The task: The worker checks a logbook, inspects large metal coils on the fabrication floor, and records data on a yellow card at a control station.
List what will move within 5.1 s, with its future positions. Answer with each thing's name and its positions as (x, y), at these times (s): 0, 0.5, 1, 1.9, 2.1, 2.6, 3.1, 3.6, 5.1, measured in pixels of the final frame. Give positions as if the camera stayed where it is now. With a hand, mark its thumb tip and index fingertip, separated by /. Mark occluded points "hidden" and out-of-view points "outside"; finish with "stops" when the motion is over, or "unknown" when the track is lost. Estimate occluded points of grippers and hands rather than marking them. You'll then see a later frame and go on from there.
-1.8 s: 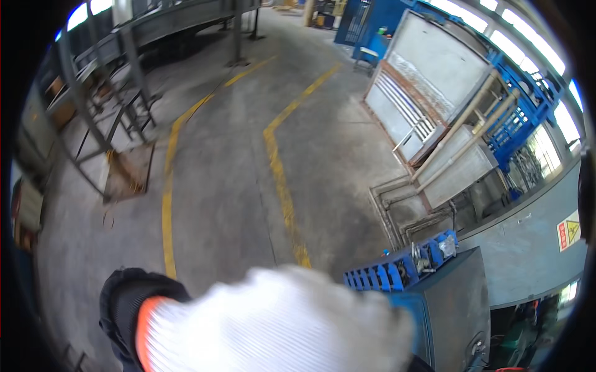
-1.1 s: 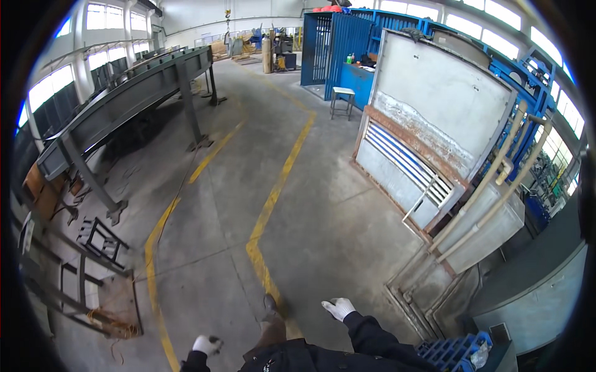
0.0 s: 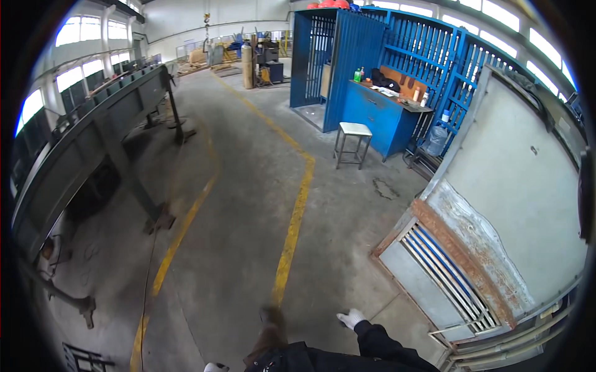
left hand: (228, 368)/(224, 370) (221, 205)/(220, 206) (220, 177)/(220, 179) (278, 108)/(276, 110) (285, 107)/(284, 109) (313, 103)/(312, 104) (332, 98)/(331, 100) (338, 97)/(337, 98) (342, 100)/(341, 101)
right hand: (337, 317)/(345, 323) (312, 238)/(314, 247) (304, 156)/(305, 160) (324, 116)/(324, 120) (335, 108)/(335, 111) (353, 97)/(353, 99) (371, 93)/(371, 95) (394, 99)/(395, 101) (394, 99)/(395, 101)

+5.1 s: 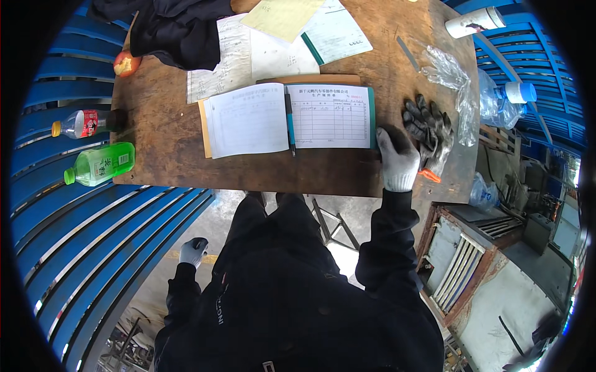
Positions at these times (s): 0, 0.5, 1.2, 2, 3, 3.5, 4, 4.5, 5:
blue and black pen: (290, 121) (290, 121) (290, 121) (294, 126) (240, 214) (234, 212) (234, 218) (241, 212) (253, 208)
left hand: (205, 242)/(206, 242) (209, 242)/(210, 241) (209, 245)/(210, 244) (205, 243)/(206, 242) (187, 218)/(198, 190) (187, 221)/(195, 205) (192, 230)/(202, 220) (198, 232)/(208, 227) (201, 229)/(210, 225)
right hand: (385, 132)/(385, 128) (299, 169)/(309, 162) (288, 161)/(303, 154) (296, 156)/(303, 156) (273, 238)/(271, 225) (272, 221)/(267, 214) (267, 211)/(265, 210) (267, 195)/(264, 197) (272, 192)/(268, 195)

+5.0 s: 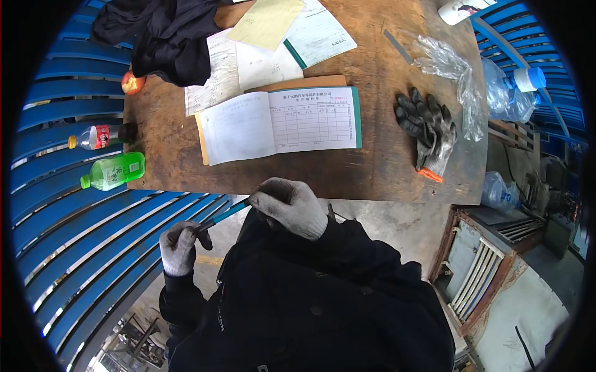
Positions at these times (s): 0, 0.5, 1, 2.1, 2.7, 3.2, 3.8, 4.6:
blue and black pen: (226, 214) (245, 220) (239, 218) (260, 199) (263, 182) (260, 185) (272, 174) (353, 80)
left hand: (188, 233)/(201, 229) (212, 238)/(220, 232) (194, 229)/(211, 224) (191, 181)/(201, 187) (189, 175)/(197, 183) (189, 174)/(198, 182) (193, 176)/(201, 181) (196, 149)/(190, 142)
right hand: (254, 198)/(254, 200) (243, 226)/(237, 216) (228, 225)/(223, 222) (248, 205)/(244, 206) (251, 196)/(246, 192) (247, 197)/(242, 193) (265, 179)/(259, 171) (339, 76)/(342, 63)

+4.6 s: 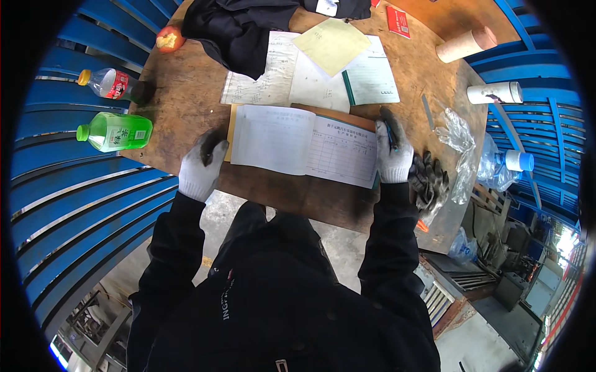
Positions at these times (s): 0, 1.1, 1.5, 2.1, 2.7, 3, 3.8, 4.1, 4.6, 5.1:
blue and black pen: (389, 132) (371, 137) (319, 116) (338, 145) (398, 51) (363, 30) (417, 51) (425, 100) (122, 319) (112, 309)
yellow card with white sheets: (332, 46) (332, 46) (332, 46) (332, 46) (332, 46) (331, 47) (365, 49) (336, 79) (127, 320) (131, 319)
left hand: (223, 143)/(215, 132) (203, 193)/(205, 192) (200, 209)/(205, 207) (210, 200)/(214, 199) (208, 198)/(214, 197) (200, 208)/(205, 207) (188, 233)/(193, 230) (177, 257)/(182, 252) (141, 332)/(140, 298) (139, 336)/(140, 325)
right hand: (382, 125)/(387, 114) (361, 130)/(352, 122) (334, 102)/(301, 106) (332, 145)/(319, 134) (389, 58)/(383, 55) (356, 46)/(371, 37) (400, 49)/(399, 51) (398, 95)/(381, 84) (130, 330)/(126, 316) (119, 318)/(117, 312)

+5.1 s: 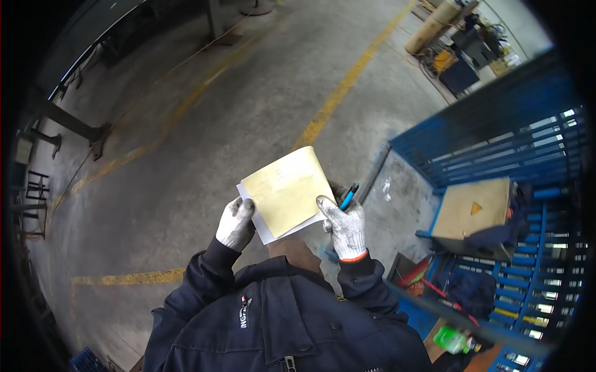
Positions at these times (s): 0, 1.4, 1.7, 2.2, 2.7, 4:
blue and black pen: (346, 201) outside outside outside outside outside
yellow card with white sheets: (288, 193) outside outside outside outside outside
left hand: (253, 195)/(263, 191) outside outside outside outside outside
right hand: (322, 199)/(325, 186) outside outside outside outside outside

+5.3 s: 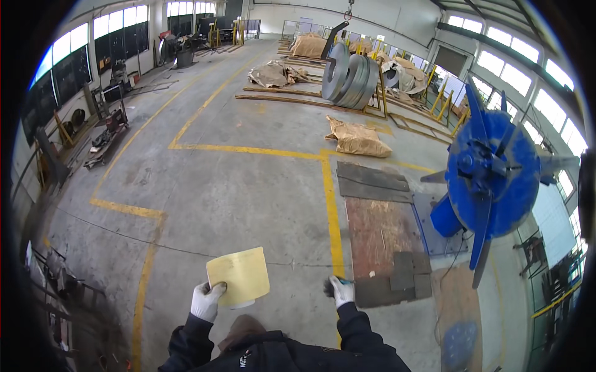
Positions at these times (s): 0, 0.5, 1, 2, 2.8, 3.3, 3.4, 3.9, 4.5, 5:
blue and black pen: (343, 282) (333, 230) (314, 158) hidden (349, 80) (360, 77) (361, 77) (363, 76) (358, 71) (352, 65)
yellow card with white sheets: (238, 277) (250, 143) (262, 97) (297, 72) (323, 63) (330, 62) (332, 62) (336, 64) stops
left hand: (222, 286)/(226, 285) (242, 144)/(244, 149) (253, 95)/(253, 100) (293, 70)/(293, 71) (321, 61)/(321, 63) (329, 60)/(328, 61) (331, 61)/(330, 62) stops
right hand: (332, 278)/(329, 280) (326, 230)/(324, 232) (309, 159)/(308, 160) (326, 111)/(326, 113) (348, 78)/(349, 80) (359, 75)/(362, 77) (360, 75)/(362, 77) (362, 74)/(363, 76) (357, 69)/(358, 71) (351, 64)/(350, 65)

